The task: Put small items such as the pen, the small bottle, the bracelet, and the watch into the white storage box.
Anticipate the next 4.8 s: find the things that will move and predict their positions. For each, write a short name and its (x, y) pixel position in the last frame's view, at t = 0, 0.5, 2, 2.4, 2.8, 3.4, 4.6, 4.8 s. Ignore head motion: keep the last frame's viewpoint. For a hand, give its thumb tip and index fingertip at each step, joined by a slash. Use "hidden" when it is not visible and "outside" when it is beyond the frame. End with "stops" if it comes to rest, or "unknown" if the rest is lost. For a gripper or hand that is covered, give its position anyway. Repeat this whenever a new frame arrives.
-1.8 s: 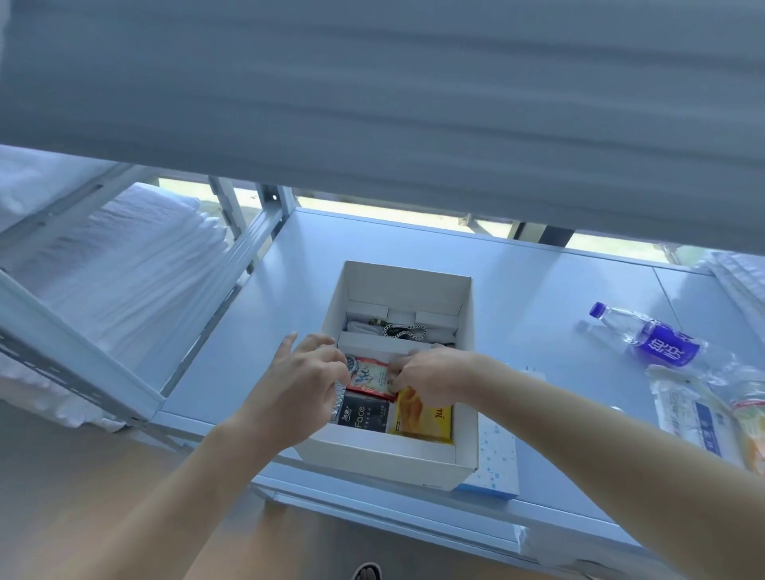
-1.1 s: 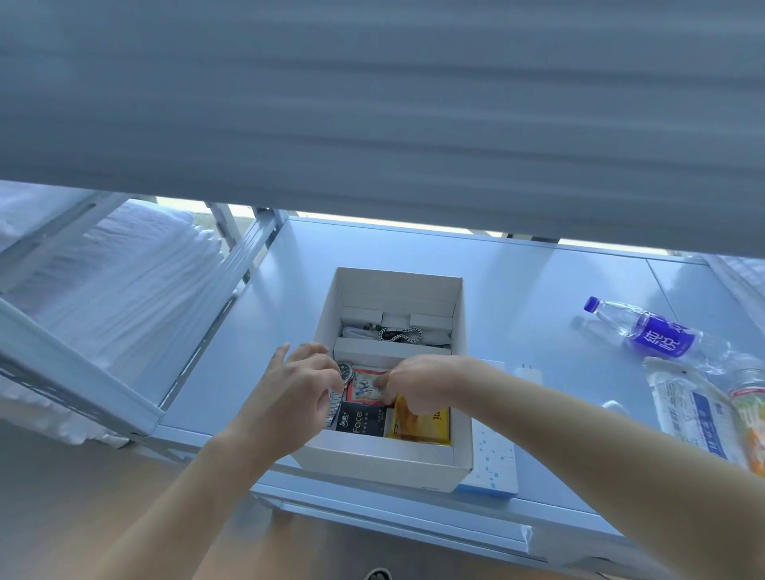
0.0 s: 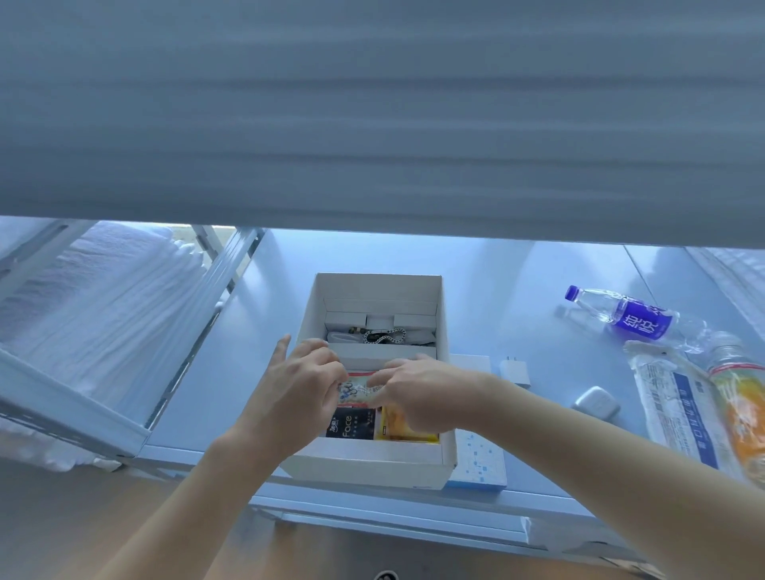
white earbud case: (595, 404) (595, 404) (593, 395) (492, 346) (358, 373) (364, 391) (354, 391) (354, 391)
small clear tape roll: hidden (666, 462) (662, 431) (567, 365) (430, 351) (393, 354) (389, 383) (397, 390)
left hand: (333, 386)/(342, 388) (451, 363)/(471, 332) (591, 415)/(588, 385) (488, 372)/(485, 330) (350, 395)/(356, 358) (339, 398)/(359, 374) (311, 369)/(324, 366) (311, 370)/(324, 369)
right hand: (411, 394)/(364, 401) (534, 354)/(502, 344) (635, 446)/(618, 404) (548, 386)/(536, 344) (424, 368)/(409, 329) (390, 365)/(377, 337) (394, 403)/(388, 375) (403, 371)/(380, 360)

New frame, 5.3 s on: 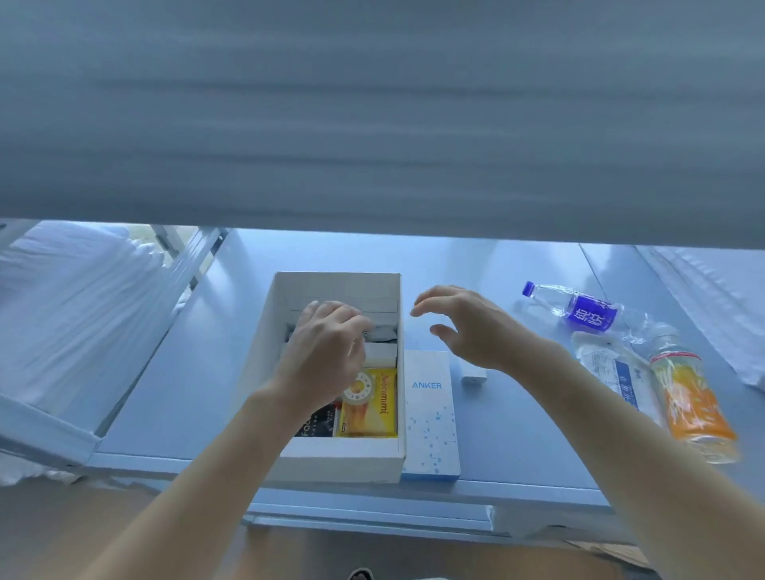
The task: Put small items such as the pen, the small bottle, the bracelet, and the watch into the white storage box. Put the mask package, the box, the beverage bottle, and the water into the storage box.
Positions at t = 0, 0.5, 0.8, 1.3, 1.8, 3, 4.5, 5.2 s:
white charger plug: (473, 372) (473, 372) (476, 367) (426, 323) (315, 347) (281, 388) stops
white and blue mask package: (618, 380) (618, 380) (618, 380) (618, 380) (618, 380) (618, 380) (623, 409) (569, 406)
left hand: (355, 341)/(367, 333) (451, 364)/(458, 346) (450, 366)/(456, 353) (412, 346)/(408, 299) (312, 368)/(311, 330) (223, 378)/(251, 335) (570, 382)/(577, 363) (506, 436)/(526, 396)
right hand: (435, 328)/(415, 317) (482, 384)/(471, 350) (486, 381)/(477, 362) (435, 337)/(427, 306) (322, 361)/(313, 334) (297, 394)/(295, 368) (640, 418)/(603, 380) (586, 402)/(561, 383)

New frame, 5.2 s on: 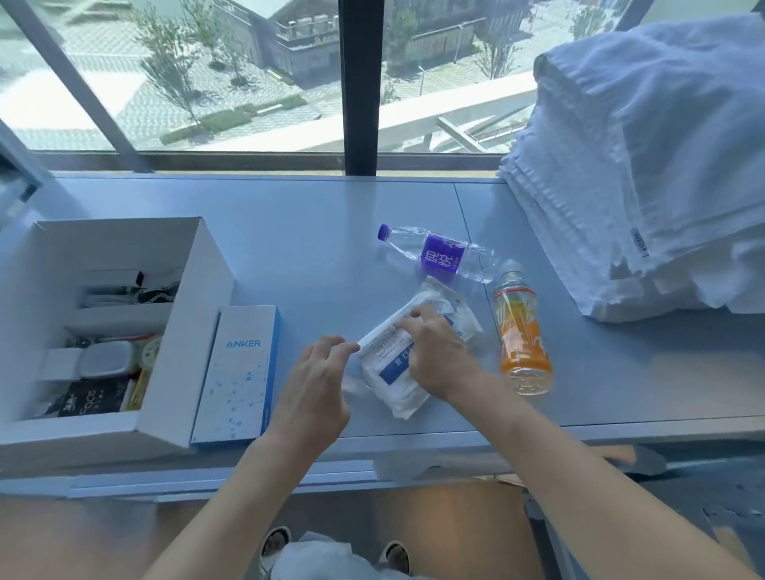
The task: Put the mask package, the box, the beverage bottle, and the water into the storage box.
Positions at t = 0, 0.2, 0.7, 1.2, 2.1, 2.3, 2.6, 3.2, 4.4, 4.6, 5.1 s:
white and blue mask package: (409, 353) (404, 353) (399, 364) (402, 363) (413, 382) (417, 394) (426, 409) (380, 350) (43, 332) (75, 351) (98, 364)
left hand: (328, 390)/(354, 346) (323, 378)/(338, 341) (343, 361)/(347, 326) (351, 365)/(338, 319) (417, 431)/(395, 334) (413, 453)/(406, 349) (405, 451)/(417, 354) (353, 386)/(365, 301) (42, 367)/(25, 322) (65, 385)/(67, 339) (79, 369)/(80, 344)
right hand: (419, 347)/(400, 330) (443, 357)/(411, 309) (429, 398)/(419, 331) (415, 411)/(419, 326) (421, 436)/(416, 338) (429, 455)/(418, 352) (443, 455)/(432, 367) (391, 400)/(394, 309) (79, 378)/(76, 321) (101, 390)/(100, 338) (129, 388)/(131, 339)

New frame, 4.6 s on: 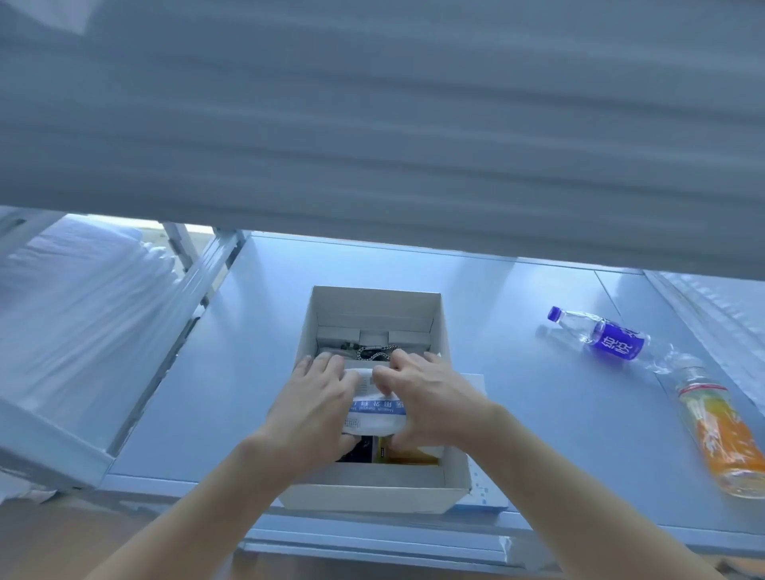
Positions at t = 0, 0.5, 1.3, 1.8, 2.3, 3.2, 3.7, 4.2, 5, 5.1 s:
white and blue Anker box: (483, 460) (483, 460) (483, 460) (483, 460) (486, 439) (604, 464) (603, 481) (596, 432) (437, 355) (418, 353)
left hand: (357, 434)/(350, 391) (351, 418)/(346, 395) (354, 426)/(354, 378) (427, 390)/(429, 357) (509, 434)/(505, 404) (596, 502)/(609, 464) (576, 490)/(618, 470) (564, 446)/(606, 416) (390, 385)/(427, 341) (367, 384)/(405, 339)
right hand: (392, 443)/(389, 395) (393, 441)/(385, 395) (403, 450)/(392, 390) (470, 396)/(462, 347) (485, 448)/(461, 419) (665, 498)/(636, 469) (671, 526)/(648, 459) (660, 473)/(641, 406) (483, 381)/(472, 318) (461, 377)/(451, 314)

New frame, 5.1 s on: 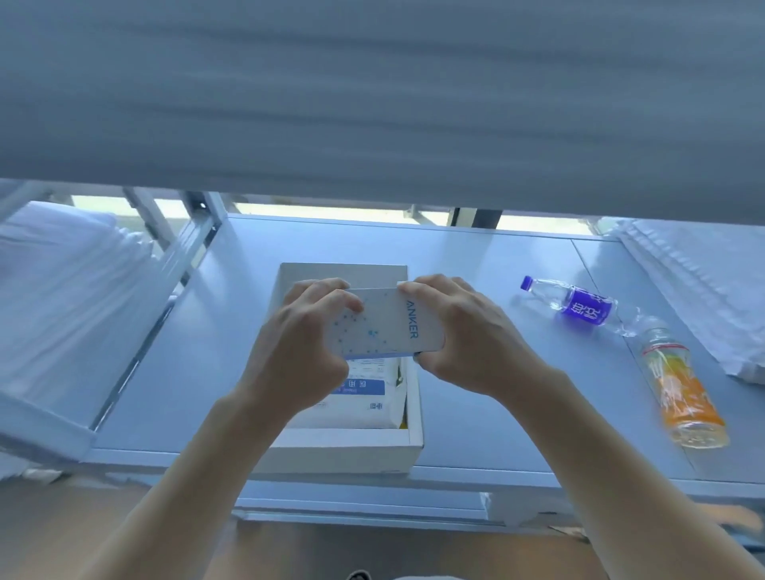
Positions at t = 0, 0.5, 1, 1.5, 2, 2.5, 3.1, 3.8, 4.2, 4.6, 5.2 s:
white and blue Anker box: (380, 323) (339, 316) (353, 313) (349, 321) (356, 319) (318, 315) stops
orange beverage bottle: (680, 386) (680, 386) (680, 386) (680, 386) (680, 386) (680, 386) (680, 387) (668, 384) (655, 392) (608, 399) (553, 394)
left hand: (323, 352)/(358, 308) (280, 342)/(308, 306) (302, 322)/(322, 300) (312, 342)/(322, 315) (336, 330)/(337, 304) (471, 319)/(482, 298) (641, 360)/(652, 342) (713, 441)/(688, 372) (664, 448)/(681, 406) (597, 440)/(625, 411) (530, 416)/(545, 390)
right hand: (416, 343)/(405, 283) (364, 339)/(352, 281) (377, 330)/(363, 289) (370, 339)/(373, 316) (372, 321)/(373, 300) (500, 320)/(490, 302) (716, 385)/(687, 364) (707, 442)/(691, 399) (705, 434)/(677, 400) (648, 415)/(626, 378) (593, 402)/(572, 372)

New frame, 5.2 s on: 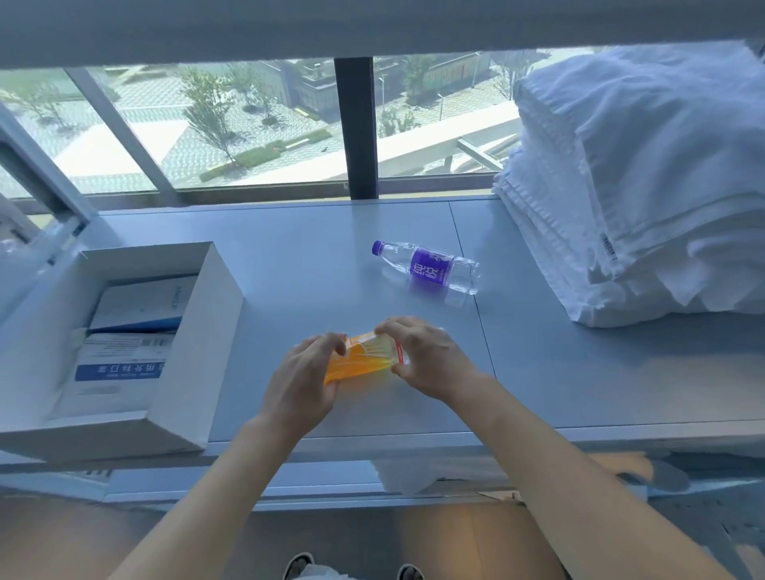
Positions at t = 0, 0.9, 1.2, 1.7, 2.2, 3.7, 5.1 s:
orange beverage bottle: (363, 356) (266, 303) (176, 299) (91, 341) (77, 357) (69, 365) (69, 365)
water bottle with purple label: (428, 267) (428, 267) (428, 267) (428, 267) (428, 267) (428, 267) (422, 292)
left hand: (332, 381)/(343, 353) (230, 339)/(227, 285) (139, 338)/(119, 285) (56, 387)/(25, 337) (28, 394)/(45, 380) (271, 310)/(278, 292) (382, 356)/(375, 324)
right hand: (401, 361)/(380, 333) (308, 308)/(273, 270) (216, 290)/(167, 258) (101, 331)/(56, 310) (89, 337)/(40, 337) (343, 282)/(337, 253) (464, 320)/(451, 285)

